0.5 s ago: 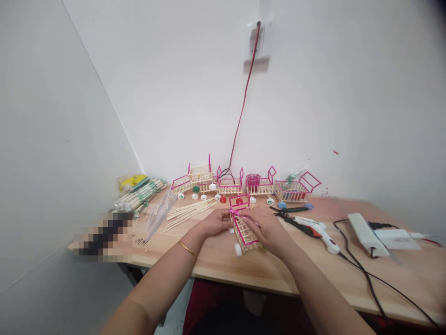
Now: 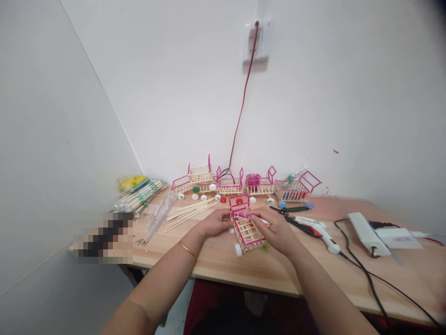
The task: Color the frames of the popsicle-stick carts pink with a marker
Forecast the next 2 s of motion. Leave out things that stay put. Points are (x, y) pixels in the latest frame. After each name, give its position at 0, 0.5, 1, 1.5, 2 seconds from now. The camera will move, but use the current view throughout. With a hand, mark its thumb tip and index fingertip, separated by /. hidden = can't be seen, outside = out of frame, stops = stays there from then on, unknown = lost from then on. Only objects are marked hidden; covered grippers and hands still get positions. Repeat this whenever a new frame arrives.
pink and white marker: (252, 218) (263, 216) (264, 217) (269, 216) (261, 216)
right hand: (253, 216)/(245, 215) (259, 215)/(256, 214) (258, 215)/(255, 215) (266, 212)/(264, 214) (263, 210)/(257, 214)

